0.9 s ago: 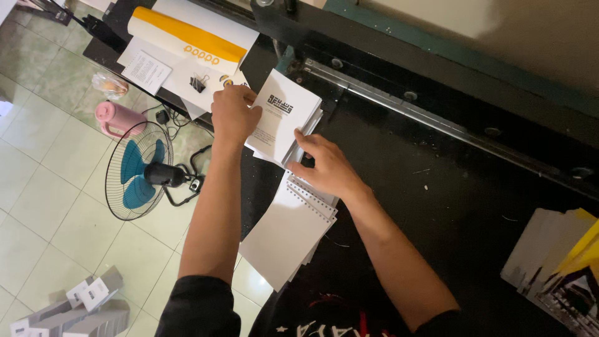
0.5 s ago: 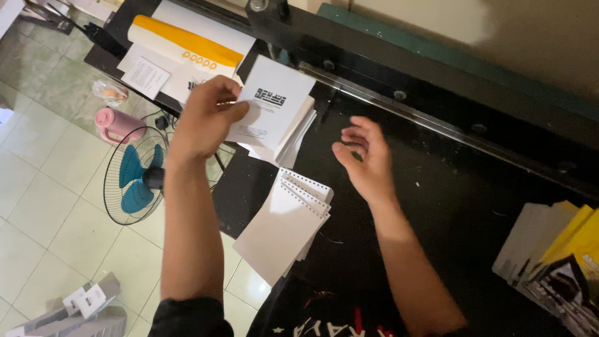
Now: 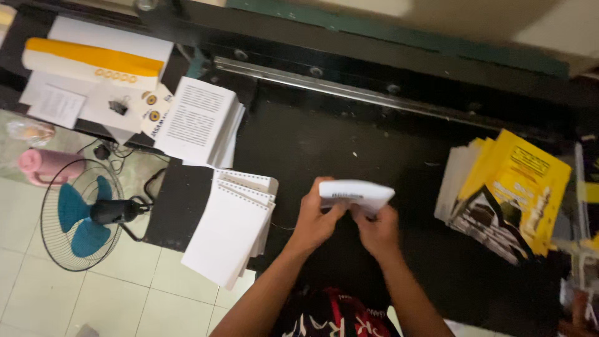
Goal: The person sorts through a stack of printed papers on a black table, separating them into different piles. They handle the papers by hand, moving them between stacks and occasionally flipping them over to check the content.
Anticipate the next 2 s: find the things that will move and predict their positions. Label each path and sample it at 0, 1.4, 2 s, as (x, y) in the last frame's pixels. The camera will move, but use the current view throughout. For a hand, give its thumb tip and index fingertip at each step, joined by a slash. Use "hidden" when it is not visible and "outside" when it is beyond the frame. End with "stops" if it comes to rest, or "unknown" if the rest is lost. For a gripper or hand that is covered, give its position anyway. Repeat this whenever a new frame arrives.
white booklet with black title logo: (356, 195) (270, 105) (272, 101)
left hand: (346, 208)/(339, 199) (327, 264)/(321, 240) (327, 271)/(322, 251)
right hand: (357, 216)/(358, 208) (279, 131)/(296, 114) (280, 122)/(297, 103)

